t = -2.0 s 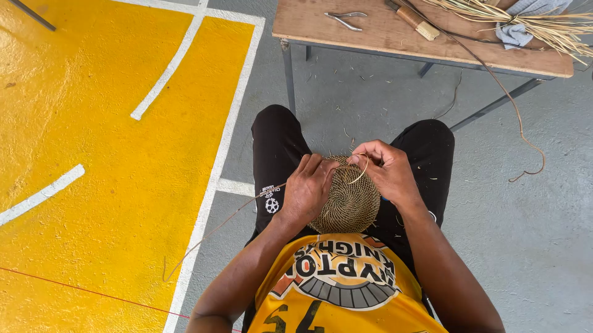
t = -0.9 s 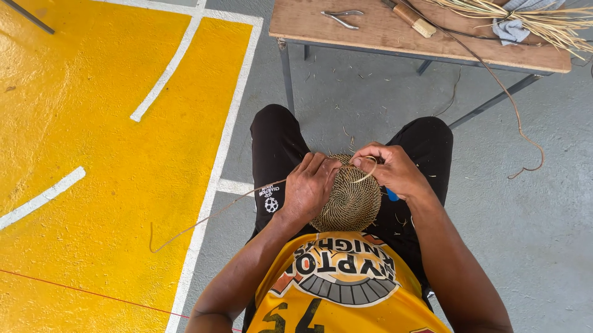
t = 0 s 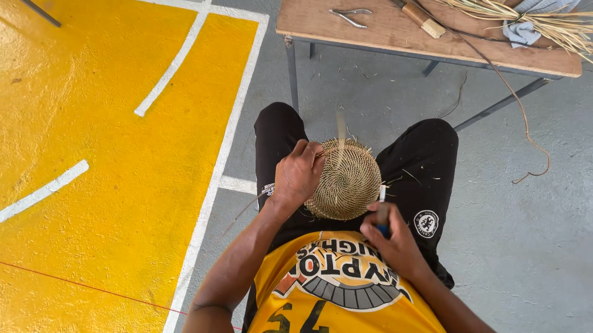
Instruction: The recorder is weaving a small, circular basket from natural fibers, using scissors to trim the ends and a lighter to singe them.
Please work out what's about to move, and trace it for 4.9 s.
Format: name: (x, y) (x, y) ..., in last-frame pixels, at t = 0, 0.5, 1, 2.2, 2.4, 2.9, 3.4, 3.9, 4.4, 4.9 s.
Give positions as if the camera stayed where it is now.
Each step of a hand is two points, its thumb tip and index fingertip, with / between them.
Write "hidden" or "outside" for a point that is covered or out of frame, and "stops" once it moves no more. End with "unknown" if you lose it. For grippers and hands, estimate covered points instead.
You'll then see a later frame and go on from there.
small round woven basket: (344, 179) (360, 173) (365, 176) (368, 180) (366, 178) (365, 185) stops
blue-handled awl: (383, 216) (356, 188) (354, 196) (355, 202) (356, 202) (357, 201) (357, 203) (356, 204) (356, 208) (369, 194)
left hand: (322, 158)/(317, 153) (334, 161)/(325, 157) (340, 169)/(332, 165) (341, 173)/(334, 165) (336, 172)/(333, 159) (338, 175)/(339, 157) (338, 178)/(342, 161) (338, 180)/(342, 160) stops
right hand: (370, 222)/(375, 208) (349, 181)/(345, 166) (353, 179)/(346, 172) (349, 183)/(345, 170) (347, 186)/(344, 168) (350, 183)/(343, 170) (350, 185)/(343, 172) (347, 184)/(343, 172) (347, 187)/(341, 175) (342, 198)/(341, 177)

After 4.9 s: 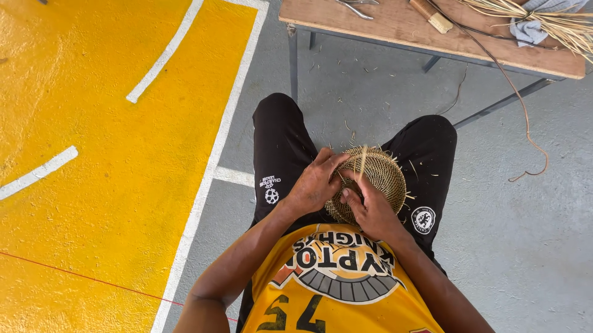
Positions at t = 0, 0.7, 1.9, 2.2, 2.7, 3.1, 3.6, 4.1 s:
small round woven basket: (367, 185) (343, 181) (346, 191) stops
blue-handled awl: (370, 190) (391, 168) (443, 139) (400, 154) (401, 162) (387, 162) (386, 159) (383, 157)
left hand: (336, 179)/(345, 152) (332, 153)/(345, 133) (348, 159)/(344, 157) (347, 162)/(344, 157) stops
right hand: (343, 193)/(342, 173) (370, 163)/(374, 153) (418, 117)/(444, 102) (376, 141)/(376, 134) (379, 151)/(380, 149) (364, 159)/(362, 157) stops

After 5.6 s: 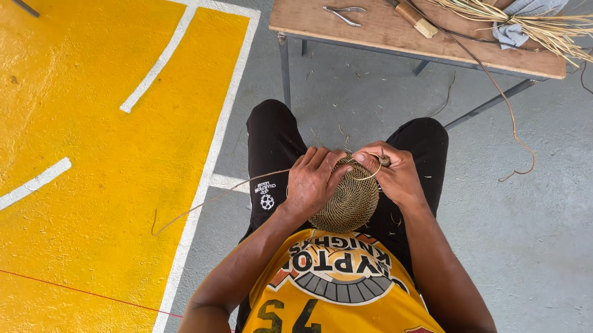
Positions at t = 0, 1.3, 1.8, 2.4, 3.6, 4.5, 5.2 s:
blue-handled awl: (384, 161) (367, 165) (393, 164) (393, 171) hidden (401, 142) (395, 156)
wooden-handled knife: (412, 18) (412, 18) (412, 18) (412, 18) (404, 8) (381, 148) (375, 154)
left hand: (349, 168)/(341, 155) (344, 162)/(340, 161) (338, 162)/(337, 162) (337, 158)/(334, 158) (350, 153)/(346, 147) (344, 147)/(343, 146) (346, 149)/(347, 164)
right hand: (359, 157)/(356, 154) (352, 162)/(353, 155) (367, 162)/(369, 159) (371, 166)/(369, 157) (403, 21)/(405, 16) (375, 138)/(371, 121) (368, 156)/(360, 142)

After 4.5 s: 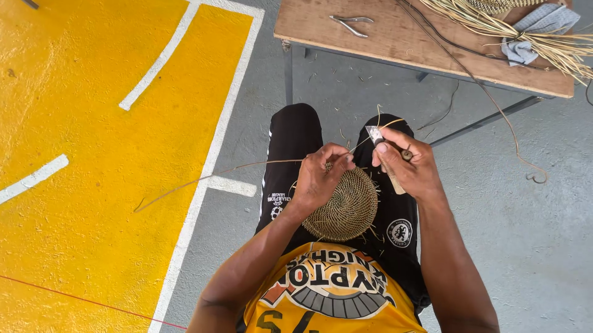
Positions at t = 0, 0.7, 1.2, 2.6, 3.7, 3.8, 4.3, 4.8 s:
small round woven basket: (341, 203) (343, 214) (344, 218) (344, 211) (345, 213) (344, 212) (346, 210) (345, 215)
blue-handled awl: (407, 154) (400, 169) (395, 173) (400, 174) (408, 177) (404, 177) (432, 170) (405, 159)
wooden-handled knife: (386, 161) (381, 167) (372, 174) (385, 182) (392, 185) (387, 182) (413, 182) (391, 197)
left hand: (349, 157)/(348, 156) (351, 161)/(351, 175) (351, 166)/(350, 182) (356, 168)/(355, 174) (357, 169)/(356, 174) (356, 169)/(356, 175) (349, 165)/(349, 172) (358, 172)/(357, 180)
right hand: (381, 150)/(376, 132) (373, 168)/(365, 153) (365, 174)/(367, 157) (371, 170)/(371, 157) (380, 178)/(372, 159) (376, 178)/(369, 161) (398, 175)/(389, 161) (375, 177)/(366, 174)

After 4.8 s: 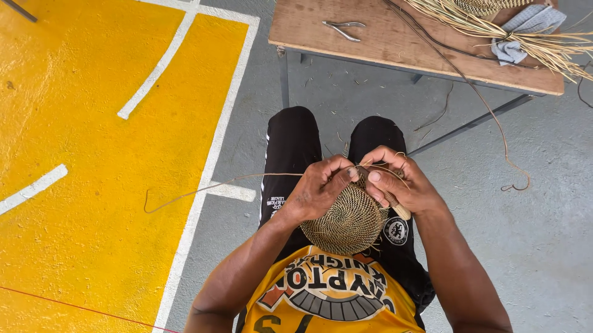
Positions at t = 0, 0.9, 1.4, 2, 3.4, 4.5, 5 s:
small round woven basket: (342, 215) (338, 212) (337, 207) (342, 207) (345, 205) (335, 205) (338, 203)
blue-handled awl: (400, 157) (383, 174) (375, 182) (371, 195) (384, 170) hidden hidden
wooden-handled knife: (385, 195) (388, 17) (409, 43) stops
left hand: (354, 172)/(354, 179) (351, 160)/(348, 168) (353, 153)/(351, 153) (342, 175)/(340, 171) (337, 178)/(332, 172) (332, 172)/(327, 171) (336, 172)/(328, 172)
right hand: (370, 176)/(362, 173) (373, 34)/(395, 11) (354, 179)/(359, 175) (349, 179)/(353, 176) (359, 166)/(357, 161) (343, 183)/(347, 182) (342, 200)/(339, 194)

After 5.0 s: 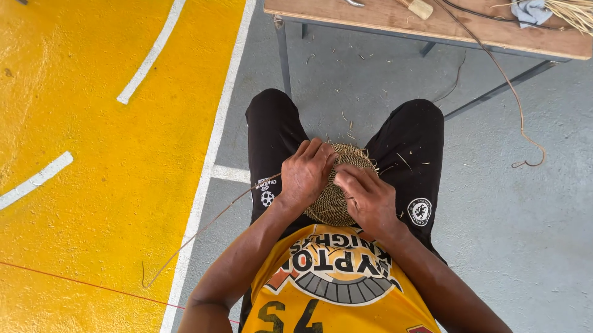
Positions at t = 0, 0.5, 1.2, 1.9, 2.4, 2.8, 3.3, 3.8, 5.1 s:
blue-handled awl: hidden (378, 162) (375, 149) (372, 148) (373, 156) hidden hidden hidden (374, 150)
right hand: (343, 183)/(339, 176) (355, 150)/(354, 145) (352, 145)/(350, 139) (349, 151)/(345, 147) (350, 162)/(340, 150) (342, 159)/(345, 156) (340, 169)/(342, 157) (338, 164)/(341, 160) (351, 145)/(348, 139)

